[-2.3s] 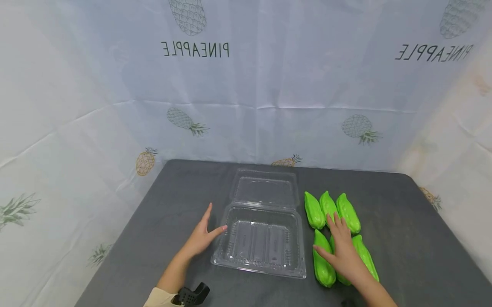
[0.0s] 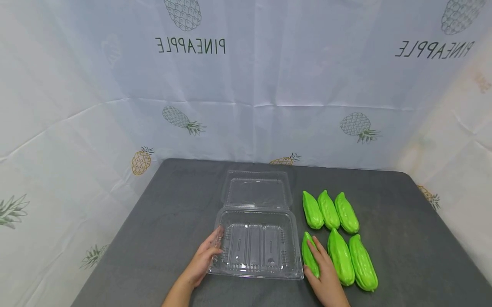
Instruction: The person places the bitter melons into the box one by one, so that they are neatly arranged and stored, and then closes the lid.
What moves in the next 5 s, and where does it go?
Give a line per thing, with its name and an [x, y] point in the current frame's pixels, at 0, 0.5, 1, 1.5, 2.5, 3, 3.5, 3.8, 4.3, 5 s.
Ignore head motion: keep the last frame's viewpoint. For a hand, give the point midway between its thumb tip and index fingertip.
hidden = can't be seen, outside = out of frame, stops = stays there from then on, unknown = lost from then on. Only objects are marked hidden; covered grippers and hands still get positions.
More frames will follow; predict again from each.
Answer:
green bitter melon: [311, 257] [311, 256] [317, 254] [314, 241] [265, 227] [248, 226] [236, 230] [232, 232] [229, 239] [229, 241]
right hand: [306, 254] [307, 255] [314, 247] [312, 231] [263, 219] [245, 218] [234, 222] [231, 222] [224, 229] [219, 235]

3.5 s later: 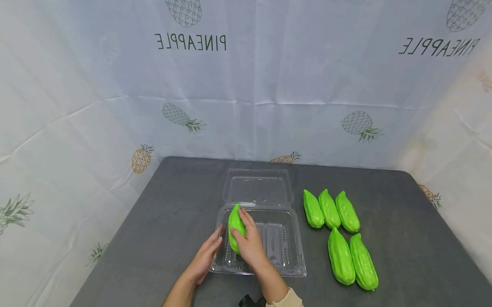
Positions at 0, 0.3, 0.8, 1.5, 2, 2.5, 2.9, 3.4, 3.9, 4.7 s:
green bitter melon: [237, 229] [232, 231] [229, 238] [230, 240] [230, 242] [237, 242] stops
right hand: [234, 221] [231, 221] [225, 228] [219, 234] [221, 232] [234, 228] [263, 224] [291, 228] [317, 232] [332, 244]

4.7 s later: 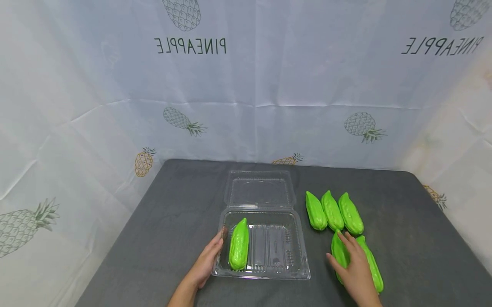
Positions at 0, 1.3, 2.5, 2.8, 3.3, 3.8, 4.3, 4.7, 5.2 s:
green bitter melon: [341, 257] [331, 255] [334, 253] [330, 251] [305, 240] [280, 230] [266, 229] [262, 231] [257, 234]
right hand: [335, 247] [326, 256] [333, 241] [329, 237] [303, 226] [279, 218] [267, 219] [261, 220] [256, 224]

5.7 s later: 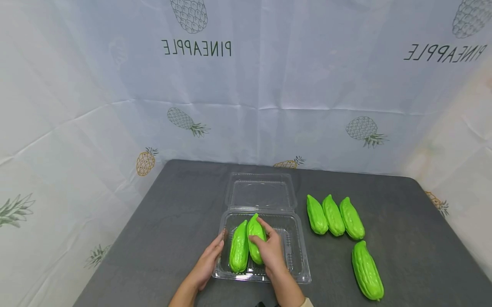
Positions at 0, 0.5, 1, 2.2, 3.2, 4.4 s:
green bitter melon: [256, 239] [253, 245] stops
right hand: [253, 231] [250, 234] [245, 241] [248, 235] [287, 235] [358, 242]

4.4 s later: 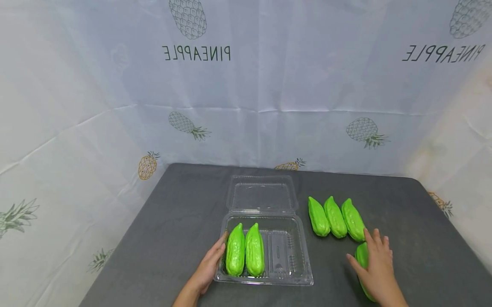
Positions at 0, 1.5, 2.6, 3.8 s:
green bitter melon: [367, 272] [363, 265] [368, 267] [356, 255]
right hand: [360, 243] [358, 262] [366, 255] [355, 242]

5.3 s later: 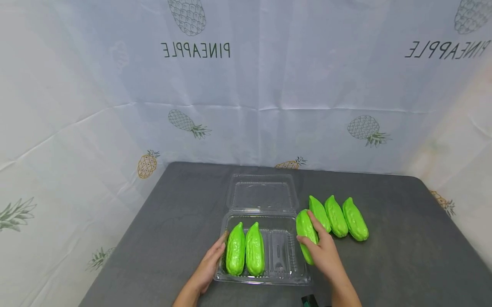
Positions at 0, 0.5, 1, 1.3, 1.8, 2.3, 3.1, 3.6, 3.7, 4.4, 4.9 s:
green bitter melon: [307, 237] [284, 238] [273, 241] [271, 243] [269, 246] [269, 250] [269, 251] [269, 251] [269, 251] [273, 251] [276, 251]
right hand: [305, 224] [281, 226] [269, 230] [268, 233] [266, 236] [265, 239] [260, 241] stops

